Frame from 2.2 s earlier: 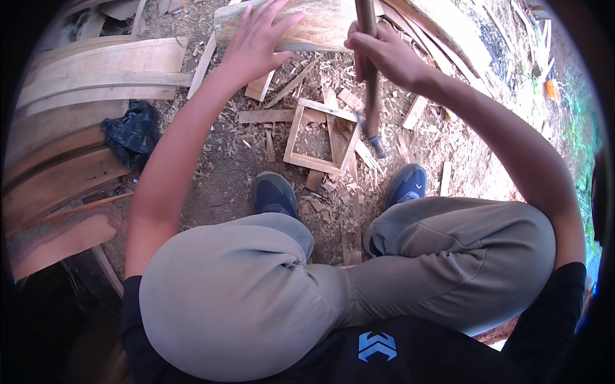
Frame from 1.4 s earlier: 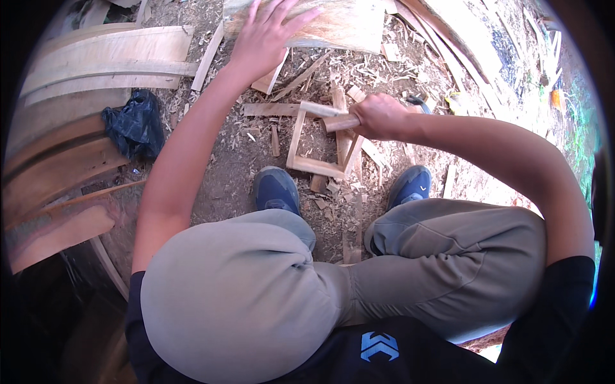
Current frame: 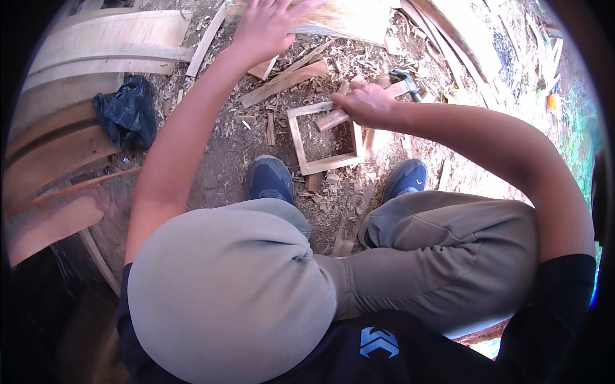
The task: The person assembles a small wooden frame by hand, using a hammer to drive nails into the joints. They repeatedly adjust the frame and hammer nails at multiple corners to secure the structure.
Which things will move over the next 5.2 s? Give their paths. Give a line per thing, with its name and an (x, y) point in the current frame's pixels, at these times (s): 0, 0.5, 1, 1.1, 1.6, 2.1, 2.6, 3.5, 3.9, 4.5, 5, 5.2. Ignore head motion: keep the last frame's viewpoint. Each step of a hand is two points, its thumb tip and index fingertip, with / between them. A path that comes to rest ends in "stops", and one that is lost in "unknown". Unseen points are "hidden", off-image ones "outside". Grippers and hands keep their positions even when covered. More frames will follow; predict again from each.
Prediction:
wooden-handled hammer: (370, 104) (361, 101) (364, 123) (363, 123) (384, 72) (384, 70) (352, 88) (320, 79) (371, 123) (341, 134) (339, 135) (335, 135)
left hand: (290, 33)/outside (300, 45)/(316, 4) (277, 43)/outside (268, 52)/outside (278, 57)/(276, 7) (304, 120)/(305, 100) (306, 118)/(305, 99) (271, 82)/(280, 92) (284, 99)/(279, 87) (303, 108)/(300, 102) stops
right hand: (343, 105)/(343, 103) (335, 112)/(345, 103) (349, 137)/(347, 126) (349, 137)/(348, 128) (332, 64)/(358, 70) (344, 27)/(371, 50) (319, 60)/(328, 72) (331, 99)/(290, 106) (357, 114)/(355, 119) (333, 129)/(341, 129) (331, 128)/(339, 127) (327, 129)/(337, 130)

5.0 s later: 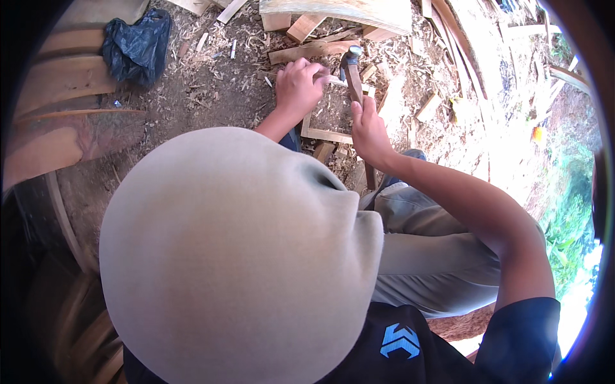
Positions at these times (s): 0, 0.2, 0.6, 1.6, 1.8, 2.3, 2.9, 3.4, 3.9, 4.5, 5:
wooden-handled hammer: (359, 110) (356, 109) (348, 104) (352, 108) (351, 108) (333, 106) (318, 94) (317, 94) (323, 94) (316, 94) (325, 74)
small square wooden frame: (337, 109) (337, 109) (337, 109) (337, 109) (337, 109) (332, 111) (313, 97) (327, 98) stops
left hand: (327, 79)/(324, 74) (325, 80)/(322, 75) (326, 80)/(323, 75) (325, 82)/(325, 76) (326, 83)/(326, 76) (308, 75)/(305, 69) (297, 73)/(292, 56) (296, 80)/(291, 54) (295, 75)/(292, 50) (311, 64)/(310, 58) (305, 65)/(313, 50)
right hand: (356, 101)/(359, 104) (352, 101)/(356, 106) (339, 102)/(345, 110) (343, 98)/(348, 109) (344, 97)/(346, 110) (330, 94)/(329, 108) (320, 86)/(320, 99) (309, 89)/(315, 97) (312, 87)/(317, 95) (311, 88)/(316, 94) (316, 69)/(324, 76)

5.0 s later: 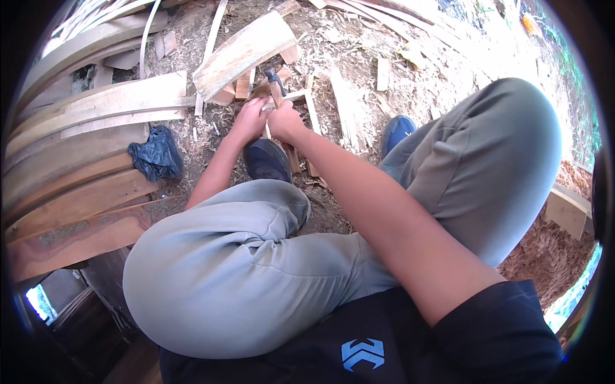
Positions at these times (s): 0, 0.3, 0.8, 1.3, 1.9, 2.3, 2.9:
wooden-handled hammer: (282, 110) (289, 123) (290, 129) (279, 126) (293, 119) (287, 105) (289, 131)
right hand: (270, 112)/(285, 112) (280, 121)/(291, 123) (281, 129)/(292, 131) (271, 125)/(281, 127) (280, 120)/(290, 111) (274, 105)/(274, 104) (279, 131)/(288, 132)

